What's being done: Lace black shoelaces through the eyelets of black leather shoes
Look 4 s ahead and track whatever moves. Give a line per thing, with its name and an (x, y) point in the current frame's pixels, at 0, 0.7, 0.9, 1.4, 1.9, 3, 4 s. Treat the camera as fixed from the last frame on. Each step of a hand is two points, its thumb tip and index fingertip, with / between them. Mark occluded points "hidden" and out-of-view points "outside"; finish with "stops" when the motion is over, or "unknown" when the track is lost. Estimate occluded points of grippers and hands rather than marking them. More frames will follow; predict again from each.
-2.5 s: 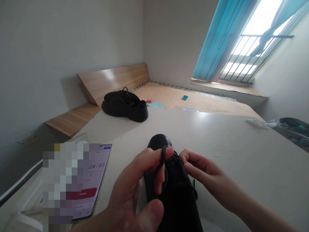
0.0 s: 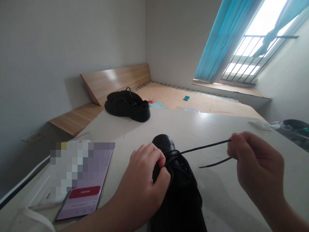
black leather shoe: (178, 188) (176, 187) (174, 186) (172, 186) (175, 190) (175, 190) (175, 170)
black shoelace: hidden (176, 151) (174, 152) (160, 147) (178, 151) (181, 145) (226, 200)
left hand: (162, 166)/(161, 172) (158, 163)/(161, 157) (155, 160)/(151, 170) (135, 138)/(140, 156) (159, 158)/(165, 155) (151, 149)/(147, 160) (190, 209)/(225, 198)

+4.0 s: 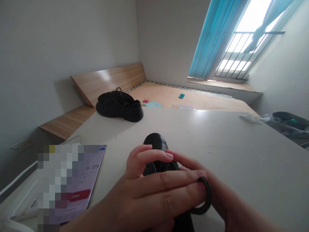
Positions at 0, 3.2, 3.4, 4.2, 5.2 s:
black leather shoe: (162, 168) (171, 202) (170, 200) (158, 212) (155, 215)
black shoelace: (205, 193) (233, 168) stops
black insole: hidden hidden hidden (161, 196) (177, 190)
left hand: (170, 206)/(203, 192) (159, 190)/(169, 172) (154, 177)/(166, 171) (146, 152)/(138, 179) (151, 149)/(140, 170)

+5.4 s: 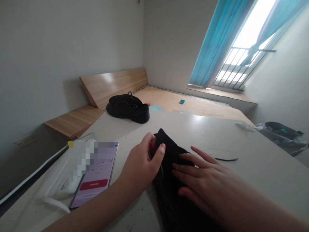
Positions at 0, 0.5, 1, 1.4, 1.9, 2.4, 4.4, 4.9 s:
black leather shoe: (167, 197) (173, 201) (179, 202) (179, 200) (179, 197) (180, 201) (185, 192) (149, 145)
black shoelace: (225, 159) (225, 159) (225, 159) (225, 159) (204, 157) hidden (115, 110) (115, 110)
black insole: (186, 179) (186, 177) (188, 180) (113, 106) stops
left hand: (162, 143)/(156, 150) (156, 146)/(150, 133) (160, 150)/(163, 154) (166, 153)/(168, 161) (167, 154)/(169, 162) (165, 150)/(170, 158) (171, 161)/(176, 168) (186, 192)/(190, 192)
right hand: (175, 186)/(170, 179) (172, 180)/(167, 156) (177, 171)/(168, 153) (207, 156)/(203, 143) (215, 146)/(217, 154) unknown

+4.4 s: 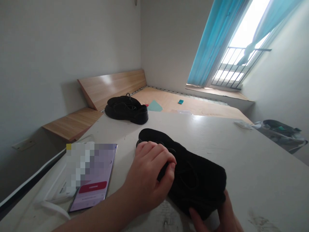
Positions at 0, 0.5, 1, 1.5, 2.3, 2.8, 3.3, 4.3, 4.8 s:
black leather shoe: (182, 192) (146, 146) (118, 129) (112, 123) stops
black leather shoe: (127, 112) (127, 112) (127, 112) (127, 112) (138, 110) (170, 148) (179, 177) (175, 175) (176, 172)
black shoelace: (128, 100) (128, 100) (128, 100) (128, 100) (128, 100) (128, 100) (128, 100) (236, 114) (215, 176)
left hand: (170, 161)/(174, 168) (184, 191)/(188, 191) (186, 195)/(193, 200) (184, 193)/(190, 195) (185, 187)/(189, 191) (174, 174)/(182, 155) (158, 156)/(160, 145) (155, 152)/(155, 153) (156, 154)/(154, 156)
right hand: (195, 202)/(211, 176) (168, 158)/(173, 145) (133, 136)/(141, 123) (128, 125)/(132, 119) (144, 113)/(147, 110) (180, 166)/(189, 146) (201, 189)/(201, 156) (246, 113)/(241, 131) (200, 153)/(196, 154)

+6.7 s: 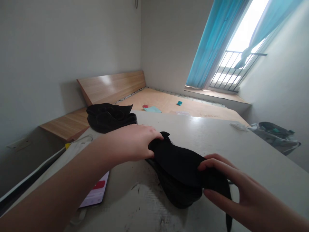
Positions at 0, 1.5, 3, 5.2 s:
black leather shoe: (173, 182) (169, 172) (168, 172) (169, 176)
left hand: (151, 152)/(164, 142) (148, 163)/(160, 140) (148, 164)/(159, 139) (148, 166)/(158, 140)

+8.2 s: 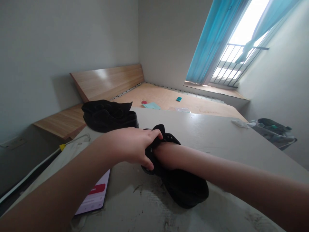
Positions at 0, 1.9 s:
black leather shoe: (176, 177) (170, 170)

